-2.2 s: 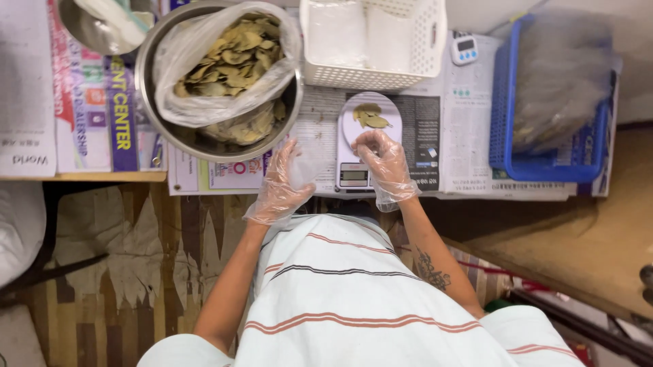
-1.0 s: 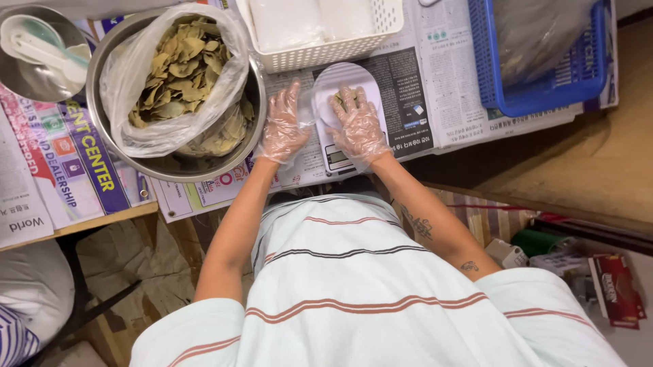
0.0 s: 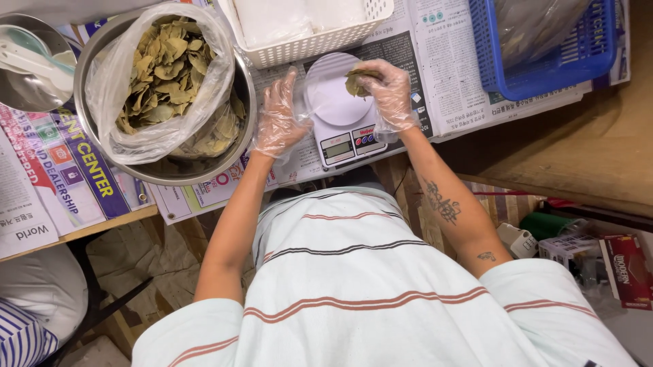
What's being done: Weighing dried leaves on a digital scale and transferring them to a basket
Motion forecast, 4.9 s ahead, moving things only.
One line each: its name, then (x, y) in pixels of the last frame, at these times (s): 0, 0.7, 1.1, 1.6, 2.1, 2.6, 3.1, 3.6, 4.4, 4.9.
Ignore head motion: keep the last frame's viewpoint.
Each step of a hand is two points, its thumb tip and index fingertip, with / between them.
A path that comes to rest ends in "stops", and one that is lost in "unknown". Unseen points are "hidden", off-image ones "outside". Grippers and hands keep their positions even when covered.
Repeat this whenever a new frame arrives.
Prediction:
small clear plastic bag: (306, 100) (312, 97) (321, 99) (289, 118) (209, 158) (150, 148) (132, 173) (148, 170) (177, 158) (173, 154)
small bunch of dried bay leaves: (360, 82) (322, 96) (322, 100) (285, 122) (200, 165) hidden hidden hidden hidden hidden
left hand: (314, 120)/(293, 72) (315, 116)/(307, 63) (319, 120)/(316, 66) (301, 124)/(281, 86) (233, 183)/(174, 153) (186, 152)/(101, 131) (151, 170)/(79, 157) (168, 169)/(102, 149) (189, 155)/(151, 131) (192, 159)/(142, 130)
right hand: (357, 77)/(356, 67) (327, 98)/(317, 87) (329, 102)/(324, 92) (316, 63)/(312, 64) (179, 93)/(172, 104) (172, 118)/(170, 110) (166, 105)/(155, 95) (127, 48)/(141, 52) (171, 60)/(180, 45) (183, 61)/(184, 62)

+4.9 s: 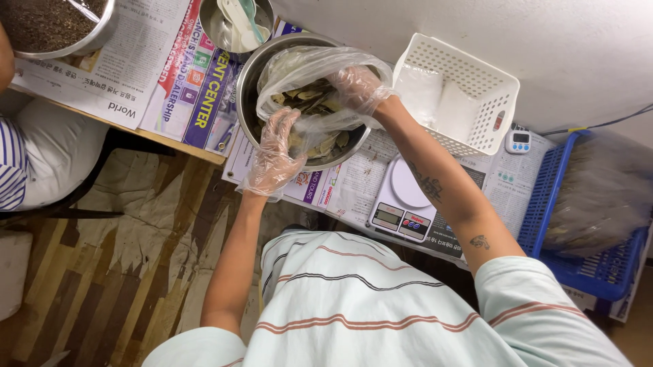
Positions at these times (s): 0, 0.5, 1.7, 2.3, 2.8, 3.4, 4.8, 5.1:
small clear plastic bag: (299, 141) (307, 136) (374, 178) (384, 184) (375, 193) (370, 192) (363, 190) (366, 188)
small bunch of dried bay leaves: hidden hidden (369, 178) (381, 184) (373, 192) (367, 191) (359, 189) (362, 187)
left hand: (305, 153)/(298, 112) (311, 151)/(306, 108) (379, 201)/(386, 156) (389, 203)/(395, 163) (375, 213)/(390, 175) (369, 211)/(383, 174) (360, 206)/(371, 169) (361, 207)/(376, 168)
right hand: (337, 91)/(335, 91) (339, 79)/(332, 73) (419, 170)/(428, 165) (431, 186)/(432, 175) (404, 247)/(403, 225) (406, 251)/(399, 229) (430, 179)/(430, 176) (434, 188)/(437, 181)

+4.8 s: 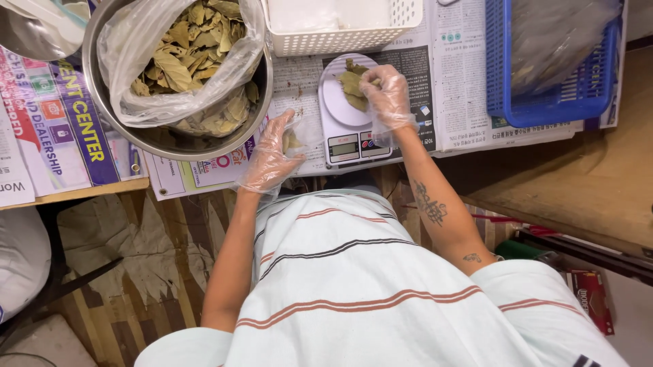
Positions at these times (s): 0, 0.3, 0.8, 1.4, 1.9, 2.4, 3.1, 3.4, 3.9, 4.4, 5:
small clear plastic bag: (297, 139) (299, 134) (309, 120) (311, 119) (309, 114) (325, 109) (325, 99) (324, 111) stops
small bunch of dried bay leaves: (292, 140) (294, 136) (306, 121) (308, 120) (306, 115) (322, 111) hidden hidden hidden hidden hidden
left hand: (303, 157)/(294, 112) (304, 157)/(299, 108) (314, 141)/(311, 94) (314, 141)/(312, 93) (312, 142)/(307, 88) (321, 131)/(323, 78) (316, 98)/(290, 65) (318, 112)/(322, 99) (332, 134)/(330, 104) (326, 118)/(324, 94) (306, 90)/(329, 83)
right hand: (364, 85)/(361, 83) (371, 94)/(371, 85) (355, 109)/(362, 97) (353, 105)/(358, 92) (370, 100)/(369, 93) (342, 104)/(341, 102) (341, 117)/(339, 80) (335, 110)/(332, 91) (339, 125)/(337, 111) (344, 113)/(338, 105) (336, 128)/(322, 107)

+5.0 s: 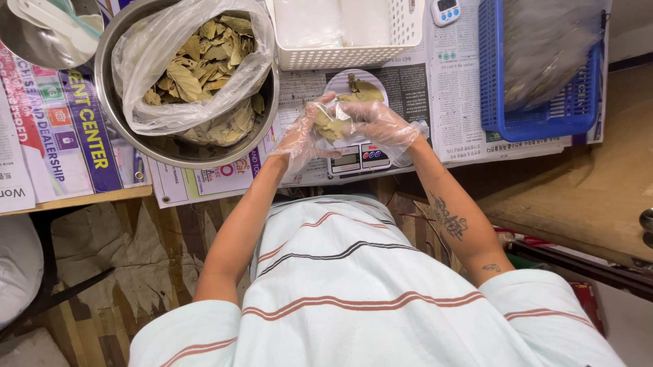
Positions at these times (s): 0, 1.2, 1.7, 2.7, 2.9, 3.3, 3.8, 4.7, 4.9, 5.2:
small clear plastic bag: (330, 123) (333, 120) (337, 122) (345, 115) (335, 130) (338, 125) (341, 130) (321, 121) (312, 122) (308, 124)
left hand: (310, 99)/(331, 94) (320, 100)/(327, 108) (323, 105)/(333, 105) (326, 110)/(338, 109) (326, 109)/(337, 104) (319, 108)/(333, 108) (343, 133)/(343, 119) (318, 119)/(316, 112) (310, 121)/(308, 113) (303, 126)/(303, 115)
right hand: (339, 136)/(325, 116) (342, 125)/(340, 120) (350, 122)/(347, 124) (359, 105)/(362, 100) (339, 136)/(340, 129) (355, 118)/(350, 119) (350, 113)/(351, 110) (377, 109)/(375, 103) (372, 108)/(371, 100) (349, 107)/(370, 76)

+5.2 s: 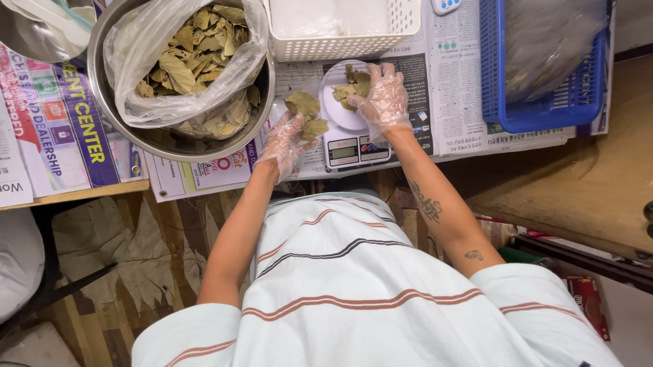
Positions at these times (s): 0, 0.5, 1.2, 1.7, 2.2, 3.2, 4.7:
small clear plastic bag: (306, 116) (310, 114) (315, 113) (315, 111) (316, 108) (328, 115) (327, 118)
handful of dried bay leaves: (353, 89) (360, 88) (369, 91) (368, 90) (361, 91) (355, 95) (357, 85)
left hand: (301, 118)/(302, 107) (307, 112)/(306, 103) (311, 113)/(309, 105) (306, 113)/(304, 105) (307, 111)/(303, 104) (315, 113)/(319, 104) (319, 112)/(321, 104)
right hand: (348, 99)/(369, 67) (367, 99)/(375, 90) (386, 87)/(391, 87) (378, 89)/(389, 75) (370, 89)/(371, 76) (357, 101)/(360, 92) (343, 112)/(340, 106)

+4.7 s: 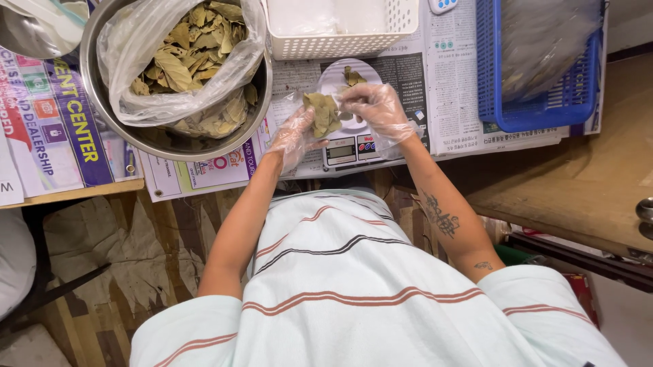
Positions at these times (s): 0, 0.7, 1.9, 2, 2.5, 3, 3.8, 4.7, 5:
handful of dried bay leaves: (354, 79) (354, 79) (354, 79) (354, 79) (352, 89) (350, 89) (358, 87) (347, 95) (341, 104)
left hand: (316, 110)/(317, 101) (329, 109)/(323, 106) (328, 114)/(324, 98) (333, 117)/(329, 102) (326, 110)/(323, 103) (322, 106)/(321, 100) (315, 108)/(313, 103) (329, 120)/(330, 108) (327, 119)/(326, 109)
right hand: (340, 109)/(337, 104) (338, 111)/(342, 104) (338, 112)/(332, 113) (337, 117)/(330, 120) (356, 94)/(359, 91) (355, 85)/(360, 82) (353, 106)/(353, 103) (352, 96)/(356, 92) (342, 96)/(345, 92)

